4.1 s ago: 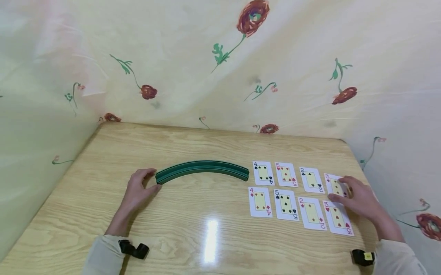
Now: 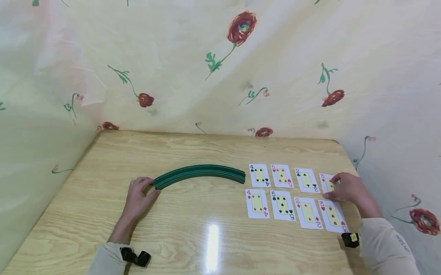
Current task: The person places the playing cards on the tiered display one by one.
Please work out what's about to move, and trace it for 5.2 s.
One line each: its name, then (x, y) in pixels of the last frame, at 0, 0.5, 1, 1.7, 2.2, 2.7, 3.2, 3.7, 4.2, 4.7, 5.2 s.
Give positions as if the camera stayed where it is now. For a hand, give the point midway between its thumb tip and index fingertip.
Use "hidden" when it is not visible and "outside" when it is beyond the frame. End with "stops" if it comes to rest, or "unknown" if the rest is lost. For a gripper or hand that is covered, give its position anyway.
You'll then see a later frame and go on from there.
three of diamonds playing card: (331, 186) (331, 185) (333, 184) (337, 184) (338, 179) (324, 169) (303, 160) (282, 159) (264, 159) (250, 159) (237, 160)
right hand: (338, 189) (337, 185) (341, 182) (347, 181) (352, 175) (338, 165) (315, 156) (294, 156) (276, 155) (261, 155) (248, 155)

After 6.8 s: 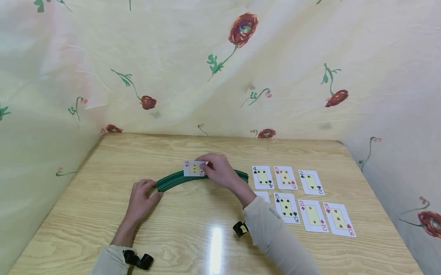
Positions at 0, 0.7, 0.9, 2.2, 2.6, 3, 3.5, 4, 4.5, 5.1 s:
three of diamonds playing card: (195, 168) (176, 169) (172, 170) (167, 172) stops
right hand: (205, 165) (186, 165) (183, 165) (176, 166) (175, 161) (178, 162) (187, 160) (207, 158) (225, 156) (252, 155)

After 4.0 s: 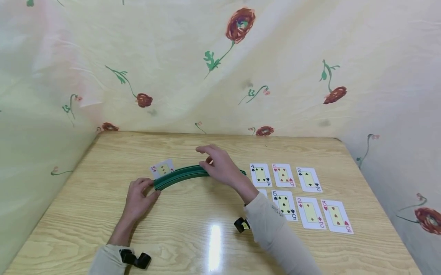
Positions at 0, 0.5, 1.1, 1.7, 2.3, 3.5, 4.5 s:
right hand: (204, 156) (223, 155) (250, 153) (277, 156) (307, 159) (342, 189) (341, 215)

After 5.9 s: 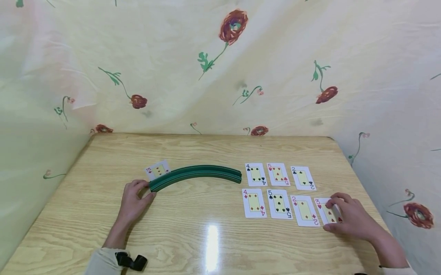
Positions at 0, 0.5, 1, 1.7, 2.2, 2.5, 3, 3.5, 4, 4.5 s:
three of hearts playing card: (329, 213) (330, 213) (333, 213) (335, 210) (335, 205) (332, 201) (319, 190) (302, 180) (284, 173) (268, 169)
right hand: (332, 218) (333, 217) (335, 212) (345, 201) (349, 198) (348, 193) (334, 185) (317, 177) (297, 169) (281, 164)

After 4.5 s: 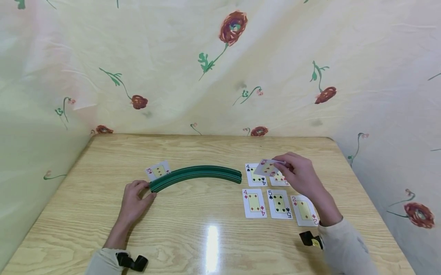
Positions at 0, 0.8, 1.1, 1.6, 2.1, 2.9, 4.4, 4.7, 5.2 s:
three of hearts playing card: (268, 168) (241, 164) (233, 165) (217, 165) (205, 165) (186, 169) (162, 178) stops
right hand: (281, 163) (253, 160) (243, 160) (227, 159) (215, 159) (195, 163) (173, 172) stops

